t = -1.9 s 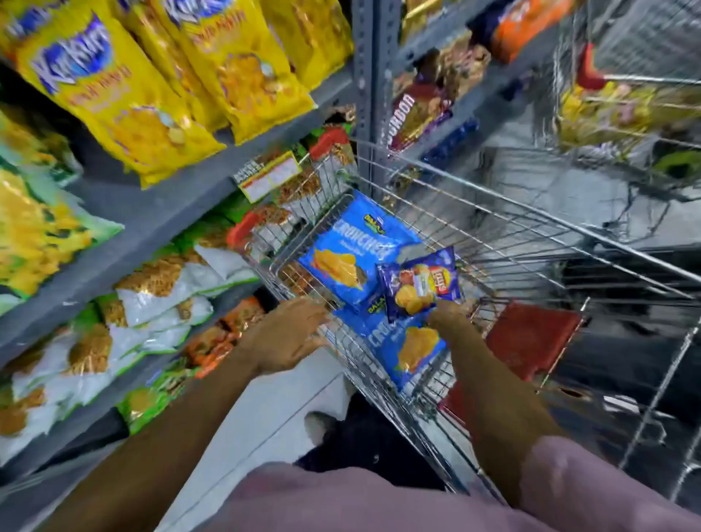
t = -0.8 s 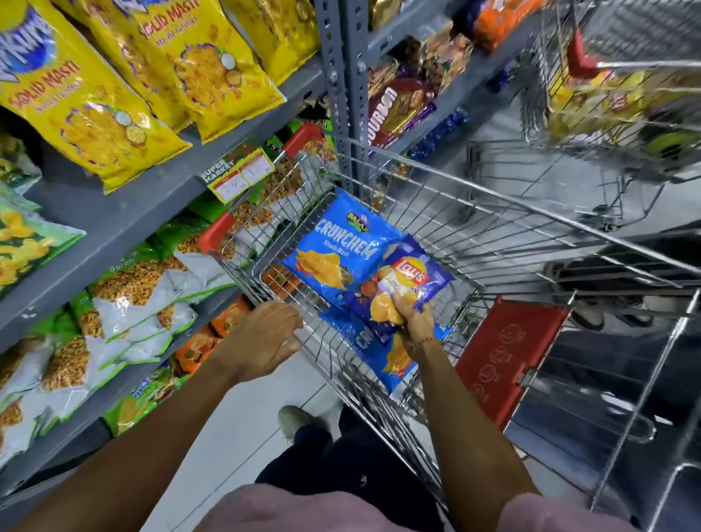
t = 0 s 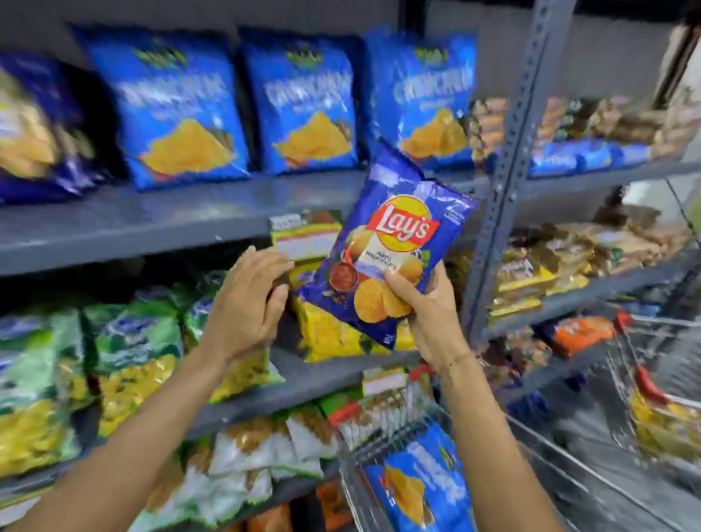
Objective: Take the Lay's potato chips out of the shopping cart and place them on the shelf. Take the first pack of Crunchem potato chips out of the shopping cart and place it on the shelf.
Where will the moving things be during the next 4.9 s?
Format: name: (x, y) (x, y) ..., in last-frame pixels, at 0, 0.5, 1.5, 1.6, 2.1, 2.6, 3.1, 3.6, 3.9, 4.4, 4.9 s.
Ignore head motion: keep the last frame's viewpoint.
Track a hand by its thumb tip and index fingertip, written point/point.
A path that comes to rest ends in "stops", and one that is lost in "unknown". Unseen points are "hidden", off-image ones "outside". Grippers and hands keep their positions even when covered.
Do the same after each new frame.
dark blue Lay's chips bag: (388, 248) (129, 128) outside outside outside (4, 147) stops
left hand: (286, 278)/(288, 263) outside outside outside outside outside (189, 251)/(207, 254) (421, 419)/(419, 423) (420, 450)/(412, 440) (416, 454)/(407, 457) (414, 455)/(411, 449)
right hand: (383, 277)/(397, 244) (144, 159)/(155, 129) outside/(15, 128) outside/(21, 128) outside/(48, 130) (47, 149)/(92, 135) (249, 266)/(239, 258) (456, 474)/(455, 462) (458, 512)/(457, 515) (437, 474)/(441, 487) (434, 483)/(450, 490)

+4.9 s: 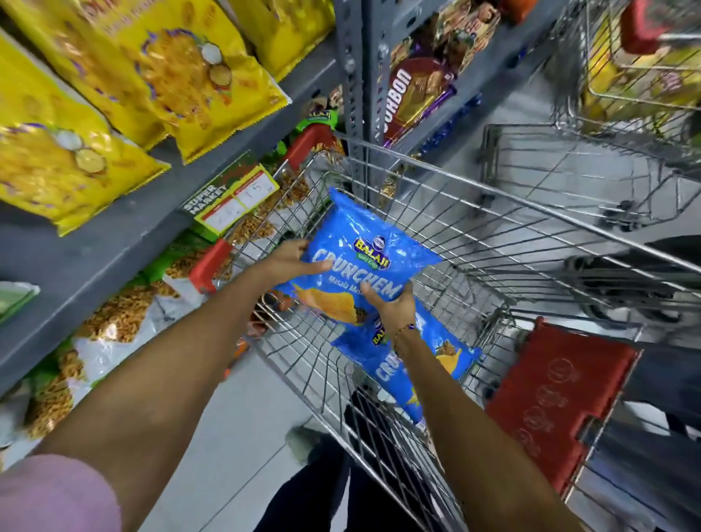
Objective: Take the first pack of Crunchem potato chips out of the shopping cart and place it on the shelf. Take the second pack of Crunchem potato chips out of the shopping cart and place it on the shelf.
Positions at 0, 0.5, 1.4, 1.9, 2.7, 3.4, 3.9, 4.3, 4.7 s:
blue Crunchem chips bag: (356, 267) (363, 125) hidden hidden hidden hidden hidden hidden hidden
blue Crunchem chips bag: (407, 358) (407, 358) (407, 358) (407, 358) (407, 358) (407, 358) (401, 342) (401, 342) (395, 316)
left hand: (330, 269)/(327, 257) (248, 207)/(216, 167) unknown
right hand: (361, 287)/(383, 279) (386, 203)/(423, 158) unknown

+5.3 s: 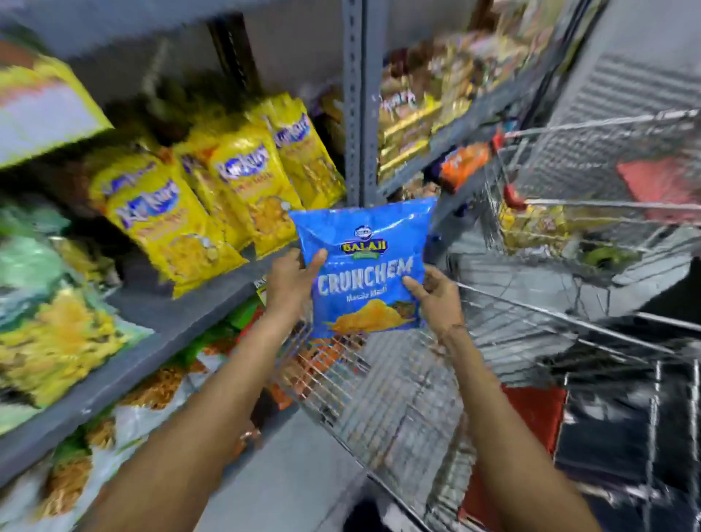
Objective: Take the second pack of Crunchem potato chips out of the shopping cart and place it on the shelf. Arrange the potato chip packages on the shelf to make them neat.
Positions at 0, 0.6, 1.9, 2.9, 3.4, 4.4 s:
blue Crunchem chips bag: (365, 269) outside outside outside stops
left hand: (326, 249)/(324, 264) outside outside unknown
right hand: (403, 284)/(404, 273) outside outside unknown

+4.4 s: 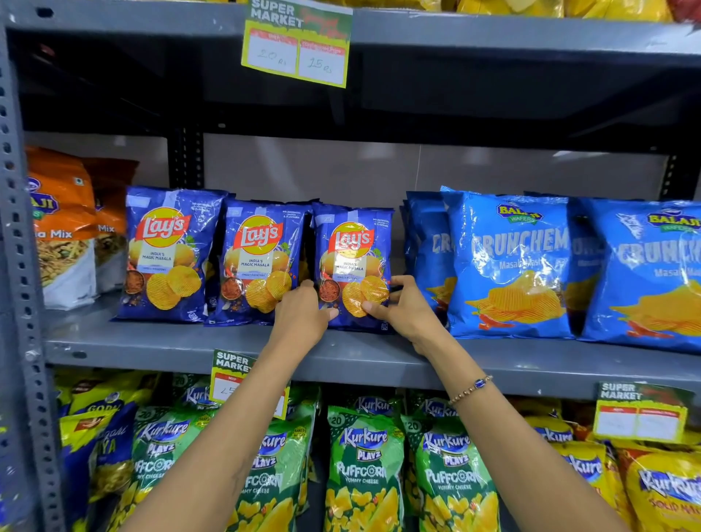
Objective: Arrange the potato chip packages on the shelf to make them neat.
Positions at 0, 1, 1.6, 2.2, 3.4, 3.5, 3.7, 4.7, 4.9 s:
blue Crunchem chips bag: (509, 263) (508, 263) (495, 258) (485, 260) (497, 261) (497, 261) (497, 261) (497, 261) (490, 261)
blue Crunchem chips bag: (648, 272) (648, 272) (648, 272) (648, 272) (625, 264) (614, 263) (613, 267) (631, 270) (631, 270)
left hand: (337, 307)/(312, 287) (476, 297)/(438, 274) (484, 306)/(448, 291) (463, 311)/(432, 294) (620, 320)/(571, 288) (613, 320)/(571, 294) (611, 323)/(569, 295) (519, 282)/(494, 265) (499, 302)/(441, 283)
right hand: (362, 303)/(386, 282) (536, 276)/(553, 258) (527, 301)/(549, 281) (514, 304)/(539, 283) (689, 316)/outside (683, 313)/(697, 295) (674, 316)/(687, 297) (633, 293)/(635, 279) (538, 316)/(556, 282)

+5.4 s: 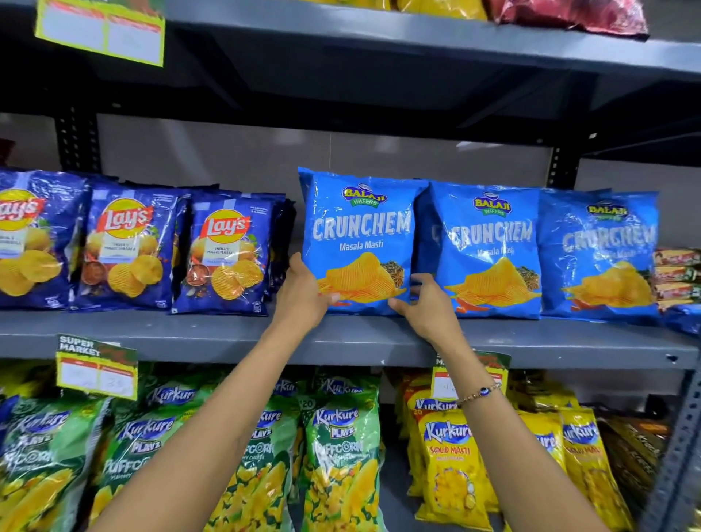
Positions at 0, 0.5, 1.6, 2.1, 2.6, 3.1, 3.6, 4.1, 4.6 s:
left hand: (339, 295)/(301, 255) (307, 290)/(278, 254) (202, 288)/(181, 266) (205, 290)/(184, 270) (200, 288)/(173, 276) (269, 263)/(268, 266) (432, 276)/(419, 254) (459, 297)/(430, 288) (459, 294)/(429, 273)
right hand: (388, 299)/(412, 277) (363, 281)/(374, 266) (230, 298)/(256, 283) (234, 297)/(260, 279) (228, 301)/(259, 282) (300, 272)/(306, 263) (505, 267)/(531, 258) (514, 291)/(540, 282) (514, 292)/(539, 283)

